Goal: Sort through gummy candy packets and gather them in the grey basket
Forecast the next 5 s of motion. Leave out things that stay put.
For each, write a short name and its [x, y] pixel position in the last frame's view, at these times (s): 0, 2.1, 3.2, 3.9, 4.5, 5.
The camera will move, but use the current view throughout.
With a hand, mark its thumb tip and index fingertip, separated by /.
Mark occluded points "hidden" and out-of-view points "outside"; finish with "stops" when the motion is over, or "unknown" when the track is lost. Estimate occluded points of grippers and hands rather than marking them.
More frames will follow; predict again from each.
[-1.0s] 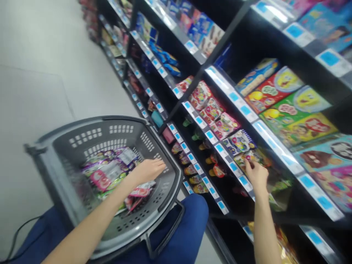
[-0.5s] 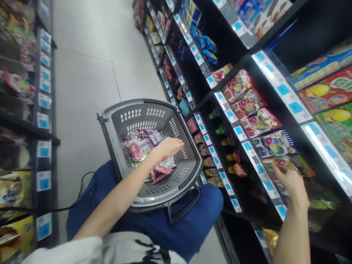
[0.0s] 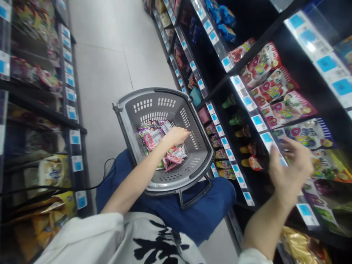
pink and white gummy packet: hidden hidden [199, 126] [200, 127] [198, 123] [206, 124]
left hand: [186, 136]/[185, 137] [176, 155]/[178, 155] [199, 132]/[197, 127] [197, 142]/[198, 130] [194, 136]/[194, 125] [191, 129]/[200, 128]
right hand: [270, 148]/[278, 137] [176, 163]/[176, 159] [209, 123]/[211, 129] [215, 122]/[215, 127] [207, 122]/[210, 122] [209, 131]/[210, 113]

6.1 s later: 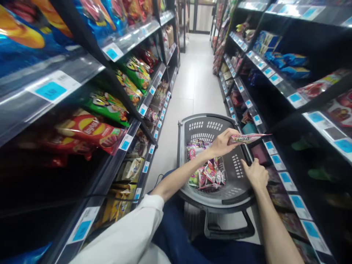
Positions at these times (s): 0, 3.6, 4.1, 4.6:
grey shopping basket: [216, 161] [205, 104] [205, 113] [204, 111]
left hand: [241, 143]/[239, 137] [196, 106]/[197, 104] unknown
right hand: [243, 159]/[254, 162] [224, 106]/[229, 97] [226, 110]/[230, 102] [227, 110]/[228, 101]

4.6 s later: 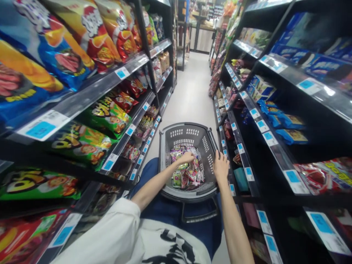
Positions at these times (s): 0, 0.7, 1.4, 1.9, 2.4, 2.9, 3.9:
pink and white gummy packet: hidden [201, 156] [208, 162] [207, 159] [210, 161] [212, 161] [186, 152]
right hand: [215, 162]/[217, 151] [204, 157]/[202, 156] [217, 158]/[210, 162] [213, 159]/[218, 156] [215, 159]/[216, 152] [220, 160]/[212, 153] [212, 161]/[218, 155]

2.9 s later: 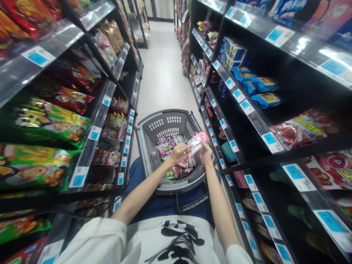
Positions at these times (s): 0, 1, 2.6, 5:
pink and white gummy packet: [196, 143] [166, 141] [117, 138] hidden
left hand: [188, 152]/[194, 147] [171, 147]/[174, 143] [120, 140]/[121, 138] unknown

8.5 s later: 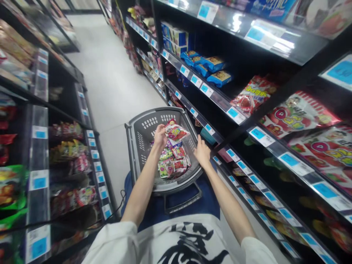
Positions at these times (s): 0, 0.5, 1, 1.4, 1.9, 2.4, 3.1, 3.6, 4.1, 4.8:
red and white gummy packet: [177, 133] [166, 135] [189, 142] [219, 146] outside outside [274, 154] [222, 158] [155, 155] [83, 199]
right hand: [196, 148]/[200, 135] [195, 148]/[200, 135] [191, 145]/[195, 136] [219, 152]/[215, 138] outside outside unknown

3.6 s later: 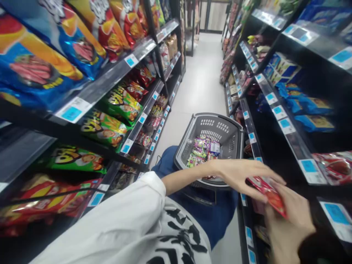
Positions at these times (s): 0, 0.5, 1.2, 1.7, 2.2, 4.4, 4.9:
grey shopping basket: [210, 150] [210, 150] [212, 149] [212, 149] [211, 148] [208, 152] [206, 158]
red and white gummy packet: [268, 194] [206, 148] [146, 142] [140, 146] hidden hidden hidden
left hand: [263, 191]/[284, 180] [198, 149]/[211, 144] [149, 149]/[145, 145] [141, 147]/[136, 145] [142, 145]/[138, 144] [200, 141]/[200, 142] [201, 171]/[201, 168]
right hand: [263, 192]/[263, 184] [205, 172]/[212, 164] [203, 175]/[205, 173] [202, 175]/[206, 174] [202, 176]/[205, 175] [200, 179]/[200, 183] [197, 189]/[198, 192]

